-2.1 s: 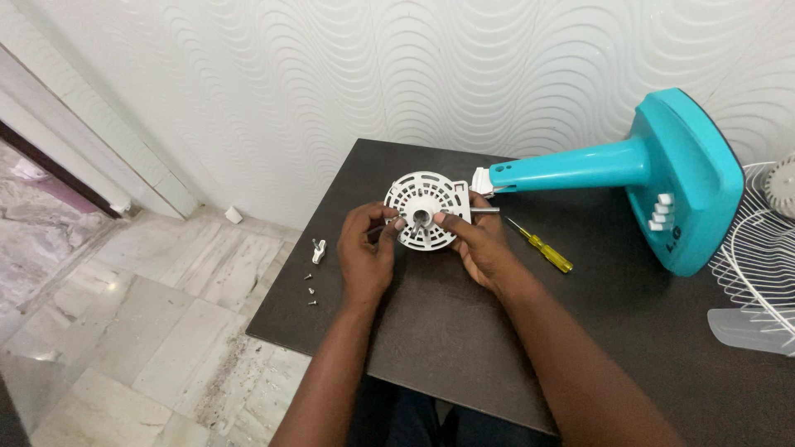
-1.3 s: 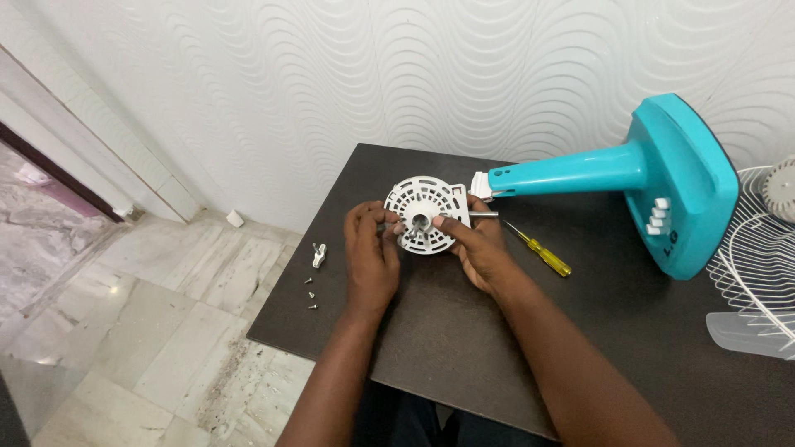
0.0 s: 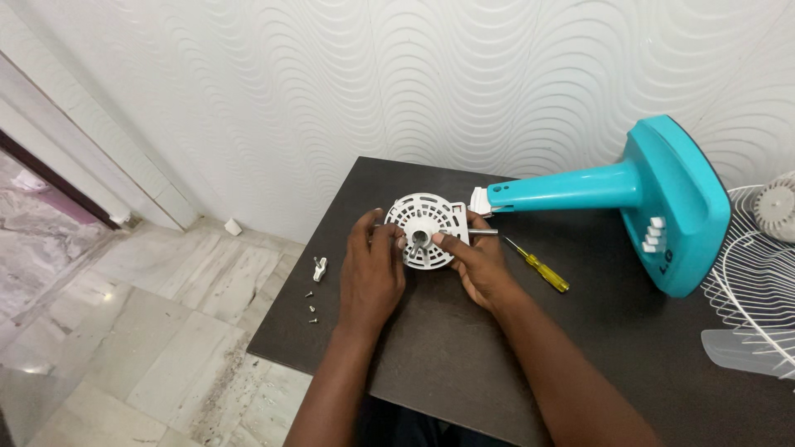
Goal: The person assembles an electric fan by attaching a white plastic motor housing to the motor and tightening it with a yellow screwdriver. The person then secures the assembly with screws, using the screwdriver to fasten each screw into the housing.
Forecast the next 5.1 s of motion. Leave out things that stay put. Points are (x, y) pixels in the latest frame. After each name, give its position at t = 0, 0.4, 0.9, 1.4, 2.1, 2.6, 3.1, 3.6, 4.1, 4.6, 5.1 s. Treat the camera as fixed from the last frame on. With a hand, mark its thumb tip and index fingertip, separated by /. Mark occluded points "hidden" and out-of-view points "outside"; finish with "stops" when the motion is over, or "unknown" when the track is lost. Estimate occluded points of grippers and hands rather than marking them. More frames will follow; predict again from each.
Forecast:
left hand: (400, 239)/(394, 230) (406, 239)/(395, 232) (407, 238)/(392, 229) (436, 289)/(396, 202) (432, 250)/(411, 207) (425, 240)/(400, 198) (427, 242)/(397, 197) (422, 234)/(399, 196) (428, 238)/(399, 199) stops
right hand: (437, 237)/(452, 212) (438, 237)/(450, 212) (440, 236)/(450, 212) (449, 230)/(448, 213) (446, 230)/(444, 221) (444, 227)/(455, 217) (423, 256)/(435, 239) (408, 261)/(414, 234) (418, 248)/(418, 229) stops

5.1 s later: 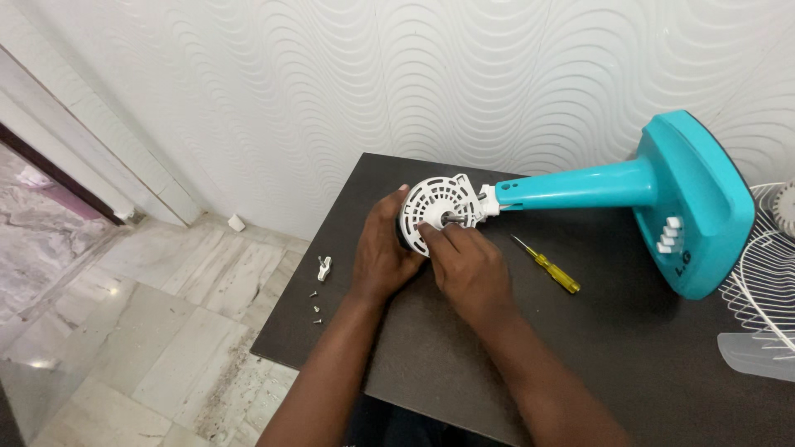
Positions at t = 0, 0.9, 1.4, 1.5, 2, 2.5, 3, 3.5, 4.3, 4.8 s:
fan motor with white plastic housing: (437, 216) (443, 215) (444, 218) (446, 219) (447, 221) (441, 215) (424, 206) stops
left hand: (433, 237)/(405, 189) (429, 240)/(419, 195) (430, 242)/(423, 196) (428, 243)/(423, 196) (431, 244)/(424, 198) (431, 240)/(423, 198) (429, 229)/(402, 195) stops
right hand: (429, 244)/(423, 225) (436, 238)/(438, 224) (435, 238)/(443, 232) (434, 241)/(440, 228) (434, 243)/(441, 232) (432, 239)/(440, 230) (419, 249)/(423, 236) (424, 245)/(425, 231) (429, 241)/(435, 231) (452, 229)/(460, 219)

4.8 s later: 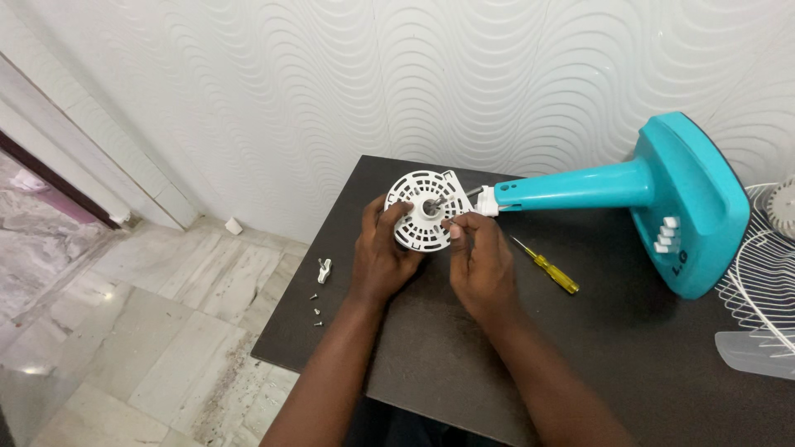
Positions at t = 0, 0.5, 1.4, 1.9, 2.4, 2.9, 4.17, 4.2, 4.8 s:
fan motor with white plastic housing: (425, 211) (425, 211) (427, 213) (438, 221) stops
left hand: (428, 235)/(404, 198) (427, 234)/(404, 200) (429, 238)/(406, 203) (438, 247)/(422, 212) (440, 247)/(422, 212) (442, 247)/(422, 211) (441, 244)/(410, 205) stops
right hand: (451, 230)/(460, 220) (446, 233)/(454, 224) (439, 236)/(448, 227) (434, 241)/(436, 228) (433, 241)/(433, 227) (428, 244)/(431, 229) (425, 244)/(428, 229) (425, 244)/(428, 229) (422, 247)/(431, 238)

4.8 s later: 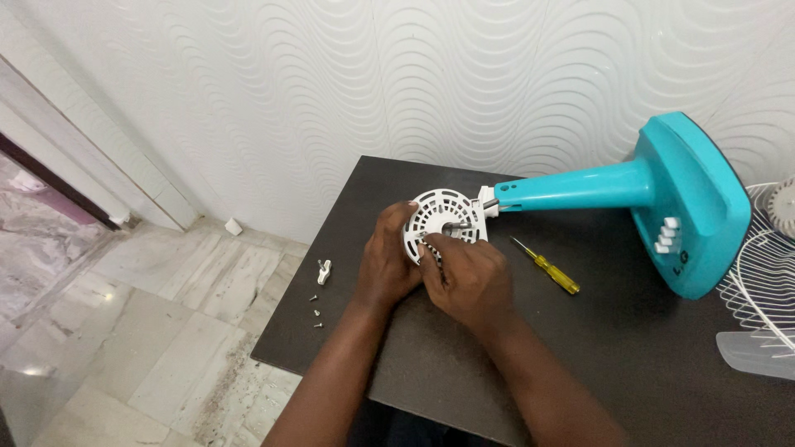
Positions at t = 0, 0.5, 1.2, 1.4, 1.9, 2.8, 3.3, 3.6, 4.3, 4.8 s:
fan motor with white plastic housing: (442, 227) (418, 212) (417, 215) (417, 215) (419, 217) stops
yellow screwdriver: (550, 268) (538, 259) (458, 240) (450, 236) (449, 230) (450, 232) (454, 231) (452, 231) (454, 232) (455, 238)
left hand: (441, 244)/(410, 203) (423, 231)/(380, 186) (416, 228)/(388, 189) (414, 227)/(389, 188) (413, 226)/(392, 188) (419, 228)/(395, 189) stops
right hand: (424, 249)/(432, 239) (514, 247)/(538, 235) (449, 250)/(446, 231) (450, 249)/(447, 224) (452, 239)/(450, 224) (450, 242)/(447, 230) (443, 244)/(460, 221) (446, 239)/(462, 227) (453, 240)/(464, 224) (450, 245)/(470, 229)

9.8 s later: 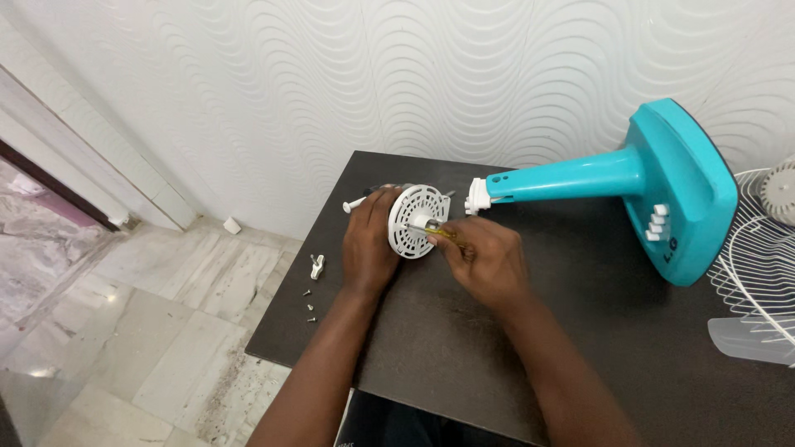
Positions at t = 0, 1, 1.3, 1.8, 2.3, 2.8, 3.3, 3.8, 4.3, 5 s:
yellow screwdriver: (446, 235) (442, 236) (445, 238) (468, 226) (466, 214) (465, 218) (475, 214) (490, 203) stops
right hand: (431, 238)/(442, 226) (435, 240)/(442, 225) (429, 240)/(438, 228) (448, 218)/(458, 218) (426, 266)/(467, 194) (435, 253)/(458, 197) (441, 240)/(463, 189) (452, 223)/(467, 209) (453, 214)/(478, 221) (457, 210)/(474, 200)

